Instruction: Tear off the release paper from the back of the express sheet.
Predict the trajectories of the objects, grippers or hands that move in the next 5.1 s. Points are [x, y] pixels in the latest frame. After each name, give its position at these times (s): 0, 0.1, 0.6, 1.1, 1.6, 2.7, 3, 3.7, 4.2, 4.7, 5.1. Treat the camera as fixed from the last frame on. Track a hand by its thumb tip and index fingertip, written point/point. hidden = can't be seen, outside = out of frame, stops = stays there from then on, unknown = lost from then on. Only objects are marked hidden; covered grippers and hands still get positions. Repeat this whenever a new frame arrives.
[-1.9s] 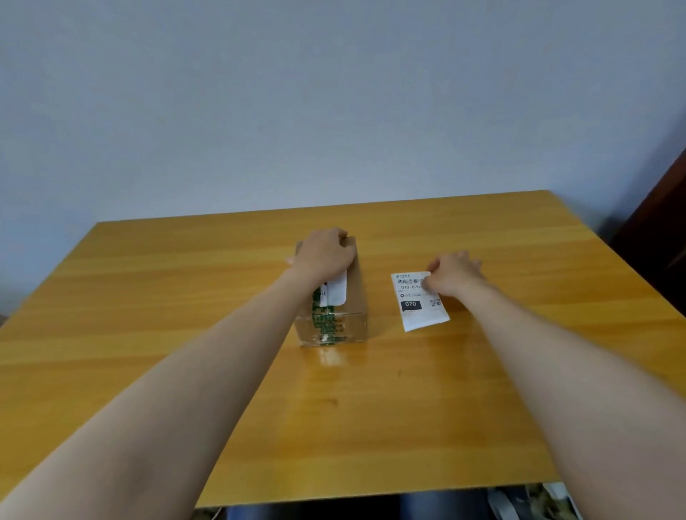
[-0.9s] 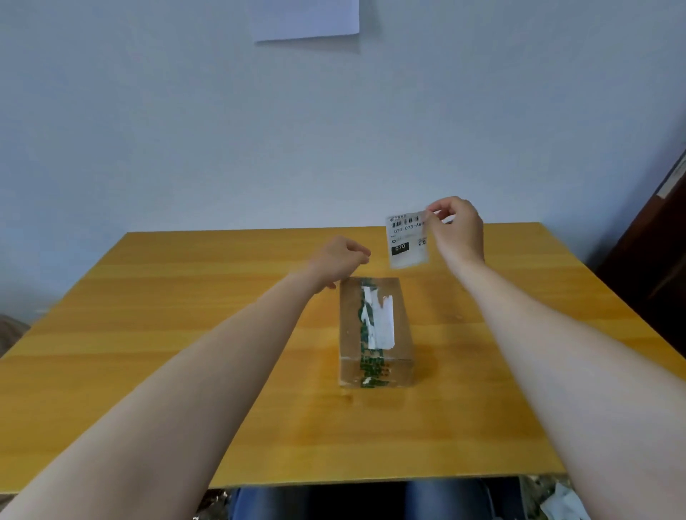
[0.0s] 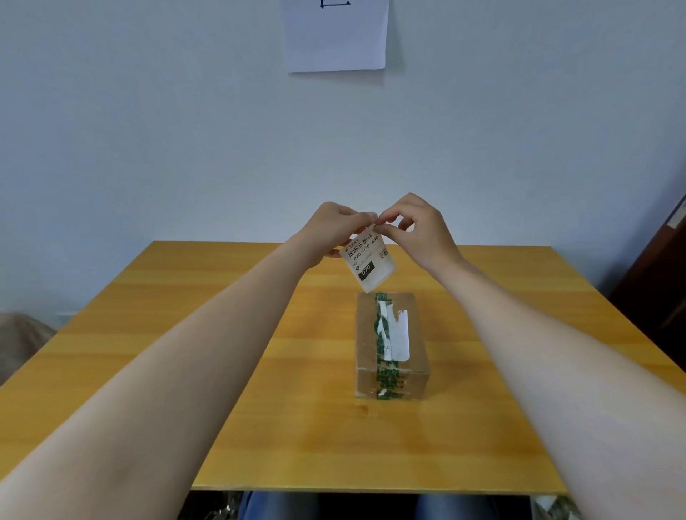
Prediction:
white printed express label: [368, 258] [370, 260] [373, 255] [374, 253] [371, 247] [391, 226] [403, 217] [423, 209] [427, 210] [417, 216] [398, 237]
translucent white release paper: hidden hidden hidden [365, 230] [359, 231] [352, 226] [356, 224] [355, 222] [354, 216] [316, 222] [270, 242]
left hand: [372, 214]/[370, 231] [373, 217]/[373, 235] [365, 219]/[367, 231] [355, 222]/[355, 231] [343, 228]/[343, 233] [326, 235]/[328, 238] [326, 236]/[328, 239] [318, 234]/[321, 238] [309, 228]/[309, 231] [287, 222]/[291, 223] [246, 231]/[255, 227]
right hand: [375, 228]/[376, 225] [375, 229]/[375, 226] [379, 232]/[378, 228] [384, 233]/[383, 231] [388, 232]/[387, 232] [424, 212]/[420, 207] [431, 207]/[431, 202] [443, 202]/[444, 200] [449, 206]/[450, 204] [444, 210]/[447, 208] [426, 219]/[426, 216]

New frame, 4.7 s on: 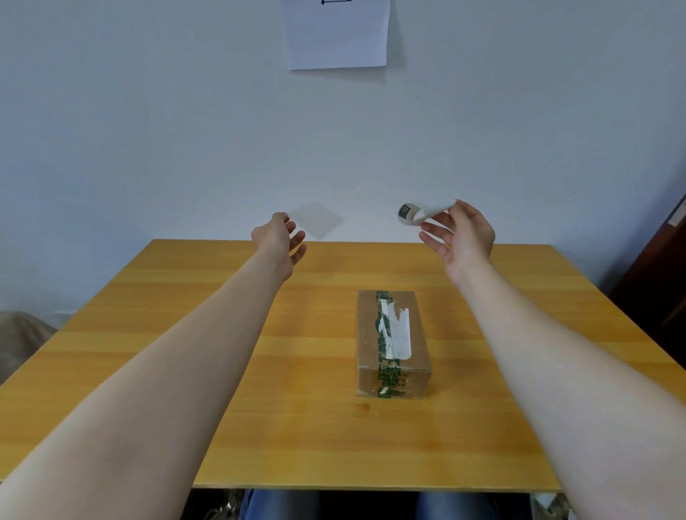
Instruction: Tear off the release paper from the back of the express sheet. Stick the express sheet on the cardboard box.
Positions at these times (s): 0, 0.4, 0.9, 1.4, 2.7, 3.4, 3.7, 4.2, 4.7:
white printed express label: [418, 214] [399, 235] [378, 253] [387, 269] [386, 301] [391, 303] [392, 300] [378, 296] [376, 308]
translucent white release paper: [316, 220] [270, 240] [210, 297] stops
left hand: [287, 220]/[291, 221] [247, 229]/[256, 226] [300, 236]/[301, 236] [390, 256]/[383, 252] [375, 269]/[387, 278] [379, 276]/[392, 284] [389, 277]/[392, 279] [374, 275]/[377, 279] [374, 284]/[375, 285]
right hand: [445, 208]/[448, 206] [427, 217]/[427, 214] [401, 236]/[396, 232] [407, 247]/[403, 245] [396, 321]/[394, 301] [398, 322]/[396, 318] [398, 317]/[400, 315] [389, 318]/[392, 314] [387, 336]/[386, 329]

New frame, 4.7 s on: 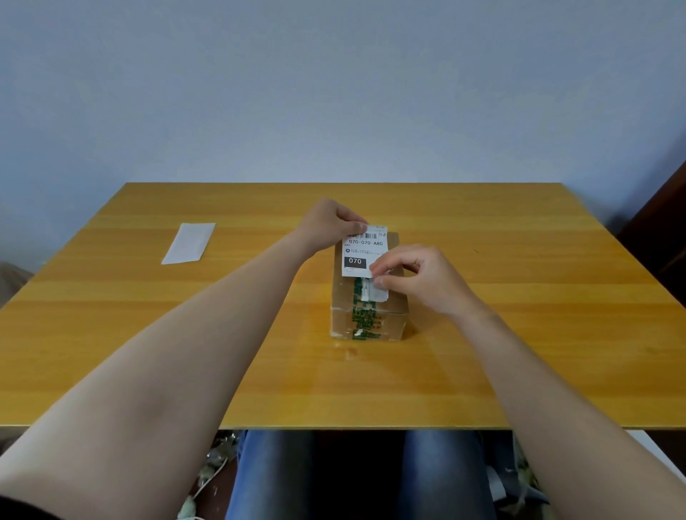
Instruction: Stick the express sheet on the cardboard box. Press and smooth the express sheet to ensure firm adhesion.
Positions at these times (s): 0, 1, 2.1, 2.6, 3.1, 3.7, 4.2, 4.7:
brown cardboard box with green tape: [368, 287] [368, 287] [368, 287] [368, 287] [366, 262] [352, 168] [355, 153] [352, 153]
white printed express label: [364, 252] [368, 257] [369, 260] [370, 261] [371, 249] [359, 195] stops
left hand: [363, 225]/[365, 227] [367, 232]/[368, 235] [366, 233]/[359, 227] [362, 238]/[343, 235] [367, 247]/[353, 237] [357, 190]/[330, 156] [357, 183]/[331, 153] [355, 172]/[333, 151]
right hand: [375, 281]/[373, 273] [377, 287]/[378, 281] [379, 287]/[379, 295] [377, 269]/[383, 244] [371, 252]/[381, 230] [358, 197]/[377, 159] [361, 185]/[383, 151] [360, 174]/[381, 150]

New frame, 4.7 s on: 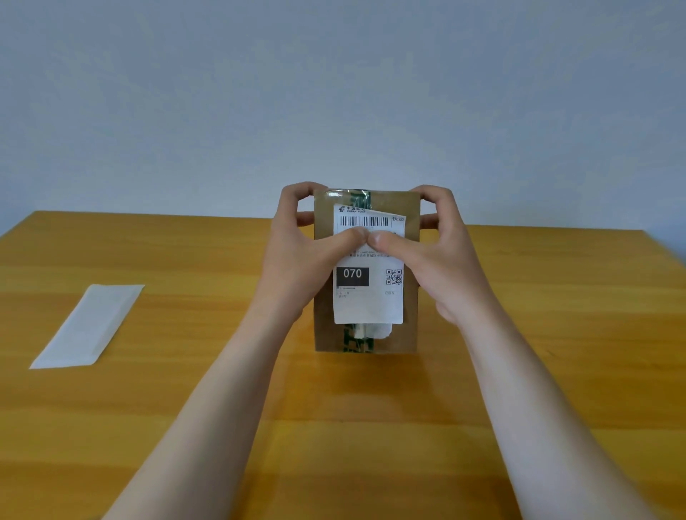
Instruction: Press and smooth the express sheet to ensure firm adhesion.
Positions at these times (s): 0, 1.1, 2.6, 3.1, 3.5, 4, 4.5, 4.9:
brown cardboard box with green tape: [367, 270] [374, 270] [368, 262] [373, 273] [370, 276] [376, 269] [365, 253] [366, 261]
white printed express label: [369, 265] [376, 264] [368, 253] [372, 268] [371, 275] [376, 265] [363, 241] [364, 251]
left hand: [361, 228]/[325, 189] [363, 196]/[325, 184] [369, 224]/[322, 176] [367, 214]/[316, 200] [367, 203]/[319, 205] [396, 249]/[353, 179] [375, 220]/[318, 179] [371, 223]/[315, 198]
right hand: [371, 231]/[407, 189] [388, 195]/[412, 180] [367, 239]/[408, 176] [371, 226]/[410, 187] [370, 219]/[410, 195] [392, 197]/[423, 191] [355, 260]/[392, 157] [351, 250]/[391, 151]

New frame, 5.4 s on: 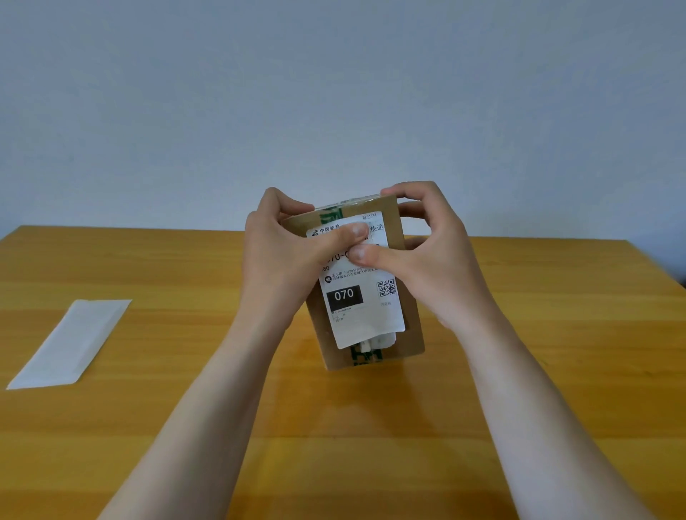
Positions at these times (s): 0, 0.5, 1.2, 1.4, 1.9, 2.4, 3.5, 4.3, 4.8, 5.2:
brown cardboard box with green tape: [357, 281] [358, 281] [358, 269] [361, 272] [358, 276] [355, 278] [361, 275] [358, 261] [353, 264] [353, 266]
white printed express label: [357, 279] [360, 285] [355, 264] [358, 262] [357, 267] [354, 271] [361, 280] [354, 255] [348, 261] [349, 266]
left hand: [361, 231]/[308, 218] [365, 217]/[313, 220] [373, 238]/[315, 185] [370, 268]/[321, 185] [363, 253]/[313, 205] [360, 240]/[304, 215] [361, 213]/[313, 223] [362, 256]/[317, 192] [361, 241]/[307, 209] [361, 232]/[302, 215]
right hand: [352, 249]/[383, 192] [356, 236]/[390, 208] [371, 216]/[383, 177] [357, 277]/[390, 184] [353, 269]/[380, 187] [355, 254]/[377, 183] [374, 218]/[387, 188] [350, 271]/[376, 198] [353, 256]/[370, 201] [354, 255]/[370, 204]

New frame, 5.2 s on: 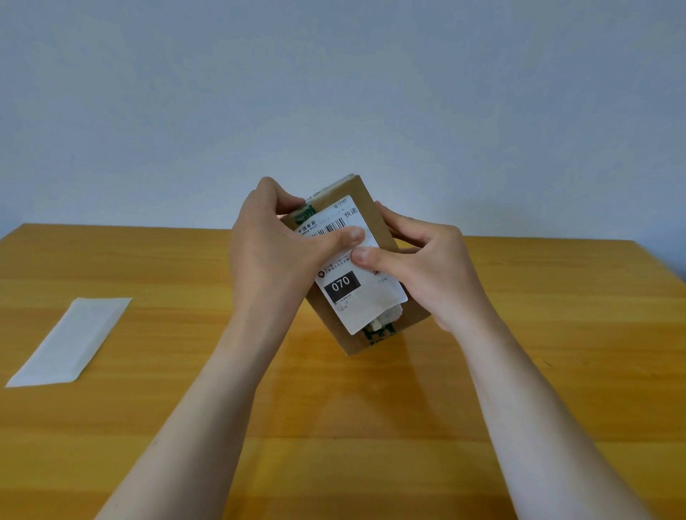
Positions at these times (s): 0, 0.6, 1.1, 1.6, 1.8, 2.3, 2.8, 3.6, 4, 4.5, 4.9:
brown cardboard box with green tape: [354, 265] [354, 268] [357, 271] [373, 271] [364, 260] [359, 248] [376, 232] [373, 229] [373, 234] stops
white printed express label: [349, 265] [353, 272] [357, 279] [372, 276] [359, 257] [350, 259] [368, 244] [368, 246] [369, 253] [374, 254] [372, 248]
left hand: [363, 231]/[302, 213] [358, 207]/[315, 219] [357, 197]/[319, 222] [372, 208]/[351, 202] [360, 241]/[324, 188] [341, 228]/[293, 183] [364, 229]/[293, 149] [368, 223]/[317, 185] [364, 219]/[323, 195] [333, 208]/[325, 200] [331, 190]/[323, 178]
right hand: [355, 254]/[372, 203] [355, 240]/[370, 209] [356, 230]/[371, 229] [384, 195]/[411, 236] [386, 201]/[375, 223] [369, 231]/[417, 188] [373, 249]/[456, 145] [366, 227]/[425, 184] [369, 223]/[424, 194] [392, 210]/[425, 193] [404, 195]/[431, 164]

